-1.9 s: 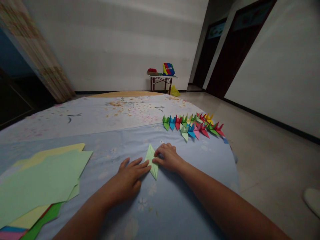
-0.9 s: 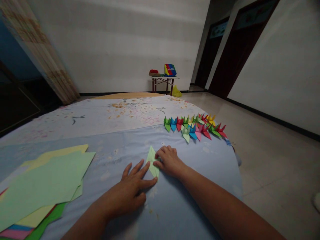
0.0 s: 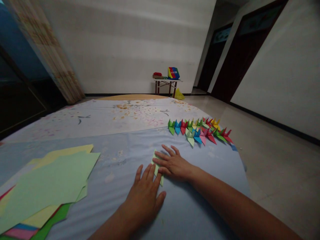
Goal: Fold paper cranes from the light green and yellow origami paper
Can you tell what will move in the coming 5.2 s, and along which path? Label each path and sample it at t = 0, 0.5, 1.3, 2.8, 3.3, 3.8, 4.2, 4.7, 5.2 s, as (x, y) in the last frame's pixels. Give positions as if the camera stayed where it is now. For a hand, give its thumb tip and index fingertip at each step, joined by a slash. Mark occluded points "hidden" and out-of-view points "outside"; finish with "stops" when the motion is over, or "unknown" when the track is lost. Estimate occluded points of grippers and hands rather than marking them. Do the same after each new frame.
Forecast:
light green folded origami paper: (158, 167) (158, 165) (158, 167) (158, 165) (158, 165) (157, 166) (150, 161) (151, 162) (152, 162)
right hand: (159, 171)/(153, 161) (157, 154)/(154, 148) (157, 161)/(153, 157) (161, 163)/(161, 148) (162, 165)/(162, 149) (160, 161)/(161, 158) (160, 156)/(156, 150) (157, 158)/(156, 152) (154, 162)/(156, 155)

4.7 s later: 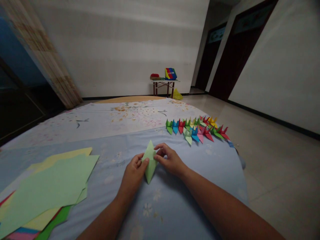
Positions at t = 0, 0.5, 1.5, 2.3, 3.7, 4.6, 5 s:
left hand: (150, 158)/(149, 154) (149, 160)/(151, 154) (144, 163)/(147, 153) (148, 164)/(151, 154) (152, 166)/(157, 158) (154, 155)/(146, 147) (157, 151)/(151, 147)
right hand: (155, 158)/(154, 151) (152, 162)/(154, 155) (158, 163)/(156, 162) (158, 161)/(158, 161) (159, 162)/(153, 159) (159, 157)/(163, 162) (158, 155)/(159, 155)

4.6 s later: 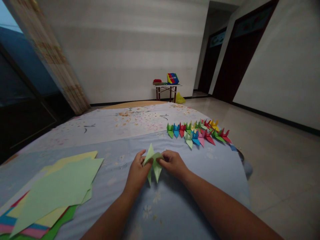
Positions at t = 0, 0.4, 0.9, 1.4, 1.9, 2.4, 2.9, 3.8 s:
light green folded origami paper: (153, 163) (154, 161) (152, 161) (151, 160) (154, 163) (156, 163) (154, 170) (153, 172)
left hand: (154, 158)/(147, 150) (156, 155)/(151, 150) (157, 157)/(150, 149) (156, 156)/(150, 150) (156, 156)/(156, 151) (157, 155)/(155, 148) (153, 156)/(156, 155) (149, 157)/(150, 157)
right hand: (159, 160)/(163, 165) (158, 159)/(159, 158) (160, 157)/(157, 156) (160, 155)/(157, 157) (157, 160)/(159, 154) (159, 157)/(160, 157) (157, 164)/(159, 163) (156, 167)/(158, 165)

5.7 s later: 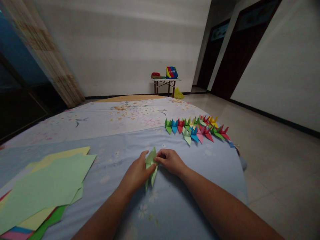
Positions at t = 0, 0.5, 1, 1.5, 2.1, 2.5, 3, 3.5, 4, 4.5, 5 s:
light green folded origami paper: (151, 166) (150, 168) (149, 166) (150, 166) (150, 172) (149, 177) (149, 178) (152, 177) (153, 169) (155, 173) (154, 175)
left hand: (156, 164)/(152, 152) (151, 158)/(151, 159) (163, 190)/(162, 176) (163, 192)/(162, 177) (150, 165)/(151, 167) (149, 160)/(150, 158) (148, 158)/(149, 161) (149, 163)/(150, 159) (166, 190)/(163, 179) (157, 177)/(161, 168) (148, 172)/(152, 173)
right hand: (155, 159)/(156, 161) (155, 160)/(155, 161) (154, 161)/(153, 158) (154, 162)/(154, 161) (152, 161)/(153, 162) (151, 164)/(152, 166) (151, 166)/(152, 167) (153, 163)/(152, 164) (155, 164)/(154, 163) stops

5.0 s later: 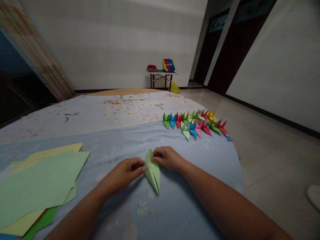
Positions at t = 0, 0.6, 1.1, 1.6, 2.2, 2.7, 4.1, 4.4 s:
left hand: (147, 168)/(150, 169) (149, 170)/(146, 169) (145, 172)/(152, 169) (147, 173)/(156, 162) (148, 173)/(148, 151) (150, 174)/(148, 154) (149, 175)/(149, 163) (150, 176)/(153, 169)

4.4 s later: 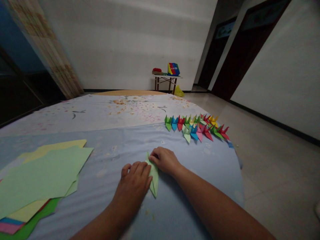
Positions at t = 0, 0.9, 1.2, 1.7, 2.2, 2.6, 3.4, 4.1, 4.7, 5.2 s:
light green folded origami paper: (153, 175) (151, 173) (150, 172) (145, 162) (145, 162) (146, 164) (148, 160) (148, 162) (144, 167) (146, 163)
left hand: (148, 175)/(152, 169) (147, 176)/(151, 160) (147, 169)/(144, 156) (144, 168)/(137, 154) (141, 168)/(141, 162) (141, 170)/(142, 162) (146, 173)/(145, 159) (142, 166)/(142, 154) (139, 156)/(147, 155) (146, 164)/(147, 154)
right hand: (150, 158)/(151, 158) (155, 160)/(156, 161) (153, 168)/(154, 166) (151, 163)/(150, 160) (152, 166)/(149, 162) (154, 163)/(152, 162) (153, 162)/(150, 156) (155, 157)/(148, 156) (153, 160)/(148, 158) (152, 159)/(152, 159)

